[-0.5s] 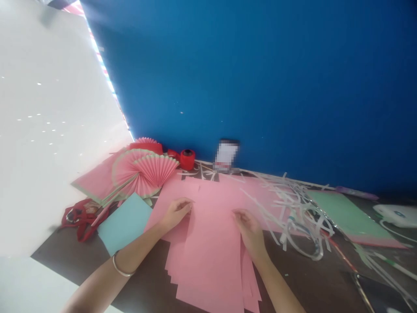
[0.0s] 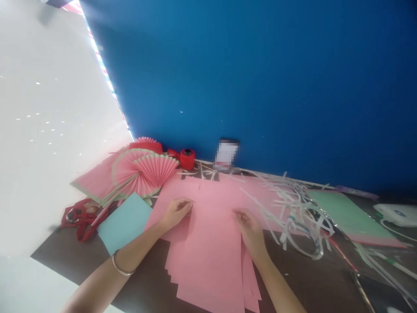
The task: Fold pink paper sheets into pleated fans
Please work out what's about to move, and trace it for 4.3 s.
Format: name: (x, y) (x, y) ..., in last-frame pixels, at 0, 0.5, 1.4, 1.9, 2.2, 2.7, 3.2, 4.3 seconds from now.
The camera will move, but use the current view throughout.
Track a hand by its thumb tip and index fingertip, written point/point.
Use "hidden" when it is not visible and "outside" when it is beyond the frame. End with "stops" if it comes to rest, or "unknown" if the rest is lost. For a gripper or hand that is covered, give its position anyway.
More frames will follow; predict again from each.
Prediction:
left hand: (193, 203)/(194, 206) (192, 204)/(194, 207) (191, 204)/(193, 208) (189, 206)/(190, 209) (183, 204)/(183, 206) (184, 198)/(187, 198) (184, 195)/(188, 196) (194, 208)/(193, 196)

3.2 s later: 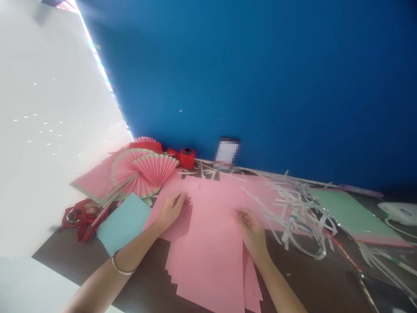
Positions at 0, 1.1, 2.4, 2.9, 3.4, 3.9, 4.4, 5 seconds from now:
light green paper strip: hidden hidden hidden hidden (265, 224) (266, 224) (267, 225) (230, 217)
light green paper strip: hidden hidden hidden hidden (265, 224) (266, 224) (267, 225) (230, 217)
left hand: (184, 195)/(188, 196) (194, 208)/(194, 196) (199, 228)/(202, 207) unknown
right hand: (235, 212)/(235, 211) (234, 212)/(235, 210) (270, 215)/(266, 209) (285, 209)/(286, 207) (302, 216)/(297, 206) unknown

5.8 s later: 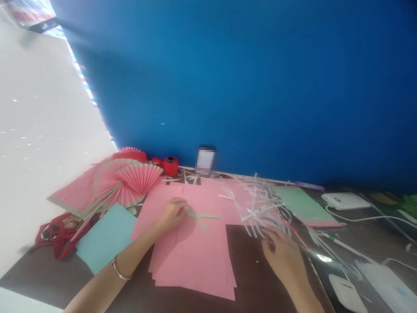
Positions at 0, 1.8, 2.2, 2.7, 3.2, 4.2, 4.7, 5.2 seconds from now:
roll of double-sided tape: (272, 231) (248, 216) (212, 217) (216, 221) (219, 226) (224, 230) (226, 228) (232, 234)
light green paper strip: (207, 217) (208, 218) (199, 215) (189, 212) (195, 204) (185, 188) stops
left hand: (182, 209)/(190, 207) (195, 217)/(201, 210) (203, 219)/(207, 211) (206, 226)/(208, 210) (200, 220)/(203, 223) (187, 205)/(189, 205) (183, 208)/(184, 209) unknown
right hand: (265, 236)/(260, 230) (261, 214)/(257, 209) (219, 226)/(214, 221) (213, 233)/(209, 223) (217, 233)/(212, 226) (220, 227)/(217, 221) (223, 224)/(221, 224) (227, 226)/(223, 223)

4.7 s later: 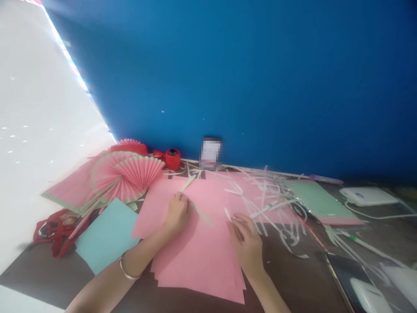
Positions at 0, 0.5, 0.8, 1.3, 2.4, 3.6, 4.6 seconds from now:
roll of double-sided tape: (235, 227) (243, 234) (226, 253) (220, 255) (219, 253) (216, 248) (223, 240)
right hand: (231, 223)/(229, 222) (237, 226)/(233, 222) (228, 237)/(224, 242) (214, 225)/(211, 231) (213, 224)/(212, 231) (214, 223)/(218, 229) (224, 230)/(219, 227)

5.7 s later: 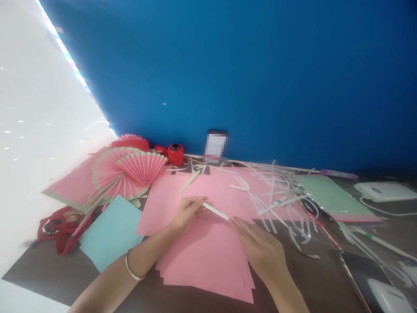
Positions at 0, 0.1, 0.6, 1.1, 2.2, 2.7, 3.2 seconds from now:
light green paper strip: (214, 210) (215, 211) (214, 210) (213, 210) (216, 212) (218, 220) (219, 223)
left hand: (202, 197)/(208, 199) (202, 197)/(207, 199) (202, 196)/(208, 200) (204, 199)/(217, 208) (201, 196)/(210, 202) (216, 225)/(222, 226) (218, 229)/(223, 228)
right hand: (248, 230)/(229, 221) (248, 229)/(230, 222) (245, 229)/(228, 221) (241, 228)/(225, 222) (239, 225)/(235, 226) (231, 228)/(225, 225) (232, 229)/(225, 226)

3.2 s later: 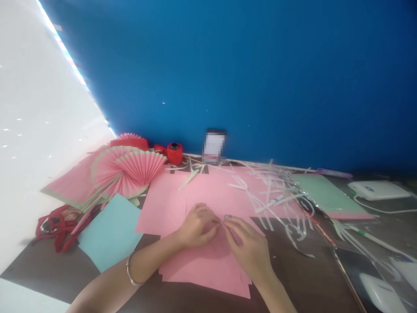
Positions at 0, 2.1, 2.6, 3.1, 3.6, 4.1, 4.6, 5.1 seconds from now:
roll of double-sided tape: (230, 222) (246, 232) (245, 232) (245, 233) (245, 233) (236, 234) (229, 232) (221, 212)
light green paper strip: (217, 221) (201, 221) stops
light green paper strip: (190, 179) (190, 179) (190, 179) (190, 179) (193, 172) (210, 202) (215, 205) (207, 192)
right hand: (230, 226)/(223, 224) (240, 225)/(237, 223) (240, 226)/(237, 223) (241, 226)/(237, 223) (240, 227)/(236, 223) (242, 221)/(241, 220) (233, 207)/(229, 196) (211, 192)/(214, 194)

